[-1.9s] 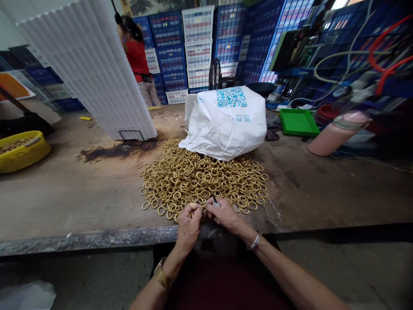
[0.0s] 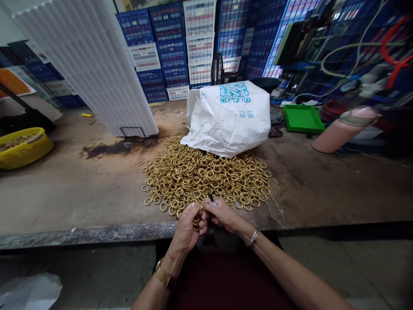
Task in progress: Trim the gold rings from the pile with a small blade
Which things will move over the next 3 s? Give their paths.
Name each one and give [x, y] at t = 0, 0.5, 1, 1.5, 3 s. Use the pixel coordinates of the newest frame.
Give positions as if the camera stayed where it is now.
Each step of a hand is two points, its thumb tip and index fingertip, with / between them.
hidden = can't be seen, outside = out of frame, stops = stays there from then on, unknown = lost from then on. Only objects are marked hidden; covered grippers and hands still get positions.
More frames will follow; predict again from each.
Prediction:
small blade with grey handle: [212, 200] [217, 200] [214, 202] [217, 203] [206, 205]
left hand: [199, 205]/[200, 212] [201, 207]/[199, 207] [206, 209]/[205, 215] [204, 209]/[206, 214] unknown
right hand: [202, 203]/[204, 211] [207, 203]/[209, 206] [205, 204]/[208, 208] [210, 203]/[210, 208] [211, 208]/[207, 206]

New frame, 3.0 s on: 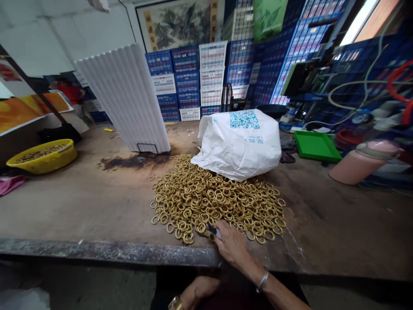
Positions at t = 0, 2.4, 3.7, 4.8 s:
small blade with grey handle: [214, 231] [227, 227] [219, 235] [216, 213]
right hand: [220, 235]/[215, 231] [213, 226]/[218, 235] [223, 239]/[217, 239] [213, 215]/[213, 218]

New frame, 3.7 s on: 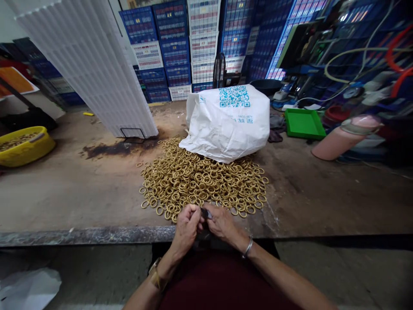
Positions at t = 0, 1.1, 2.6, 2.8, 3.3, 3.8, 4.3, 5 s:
small blade with grey handle: [206, 214] [203, 195] [206, 210] [206, 211] [202, 203] [199, 201] [207, 205] [208, 201]
left hand: [201, 209]/[201, 216] [191, 211]/[192, 217] [197, 208]/[198, 213] [197, 209]/[197, 214] [190, 213]/[191, 219] [185, 213]/[186, 218] [195, 208]/[197, 213] [197, 212]/[199, 216]
right hand: [209, 217]/[203, 217] [200, 196]/[200, 199] [207, 214]/[204, 218] [208, 215]/[204, 218] [202, 204]/[200, 202] [203, 204]/[200, 201] [200, 206]/[201, 208] [200, 203]/[201, 208]

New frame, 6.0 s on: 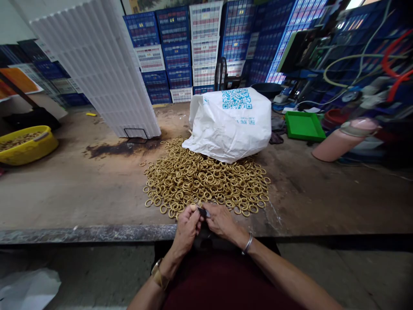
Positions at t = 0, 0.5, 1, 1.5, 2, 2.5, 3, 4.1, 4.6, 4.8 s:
small blade with grey handle: [205, 213] [208, 205] [205, 204] [201, 198] [209, 198] [213, 198] [212, 201] [217, 202] [215, 206] [215, 207]
small bunch of gold rings: hidden hidden [187, 230] [189, 231] hidden hidden hidden [189, 225] [193, 225] [196, 228]
gold ring: [198, 210] [197, 220] hidden hidden hidden hidden hidden hidden hidden hidden
left hand: [200, 209]/[201, 215] [195, 220]/[196, 227] [190, 216]/[193, 216] [191, 214]/[193, 218] [201, 213]/[202, 208] [204, 212]/[204, 212] [203, 211]/[202, 214] [192, 209]/[192, 216] [195, 213]/[197, 213] [198, 213]/[197, 216]
right hand: [208, 215]/[205, 215] [211, 210]/[208, 208] [208, 207]/[205, 201] [199, 202]/[200, 197] [205, 202]/[205, 203] [203, 203]/[205, 206] [203, 203]/[205, 208] [216, 204]/[215, 204] [215, 210]/[215, 206] [216, 209]/[214, 208]

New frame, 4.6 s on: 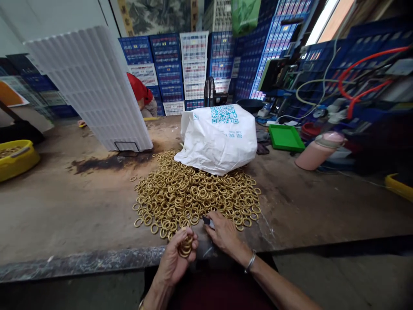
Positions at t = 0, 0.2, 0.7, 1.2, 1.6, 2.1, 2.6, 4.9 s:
small blade with grey handle: [208, 222] [208, 223] [209, 218] [208, 219] [207, 222] [204, 231] [204, 226] [204, 216]
gold ring: hidden hidden [201, 231] [198, 231] [197, 232] [196, 230] [198, 239] hidden
left hand: [187, 232]/[190, 232] [191, 232]/[190, 235] [199, 233]/[201, 226] [197, 234]/[198, 234] [197, 233]/[199, 245] [193, 231]/[195, 239] [194, 240]/[195, 249] [193, 231]/[194, 236]
right hand: [209, 226]/[208, 222] [210, 226]/[208, 224] [201, 230]/[205, 228] [198, 223]/[202, 229] [197, 227]/[201, 231] [202, 233]/[202, 239] [206, 230]/[202, 230] [196, 222]/[198, 229]

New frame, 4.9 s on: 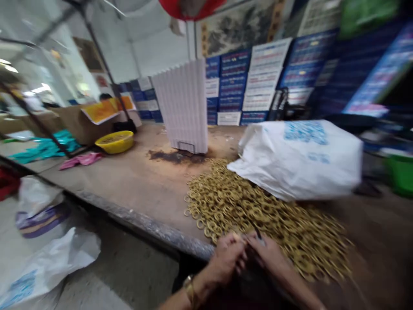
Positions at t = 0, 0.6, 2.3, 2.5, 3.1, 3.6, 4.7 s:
small blade with grey handle: [259, 236] [251, 254] [266, 237] [273, 236] [267, 244] [257, 256] [263, 247]
small bunch of gold rings: hidden hidden hidden [244, 253] hidden hidden [238, 261]
right hand: [249, 237]/[249, 247] [255, 259]/[248, 257] [259, 238]/[255, 236] [260, 240]/[259, 238] [254, 241]/[256, 248] [260, 261]/[254, 262] [252, 245]/[252, 250]

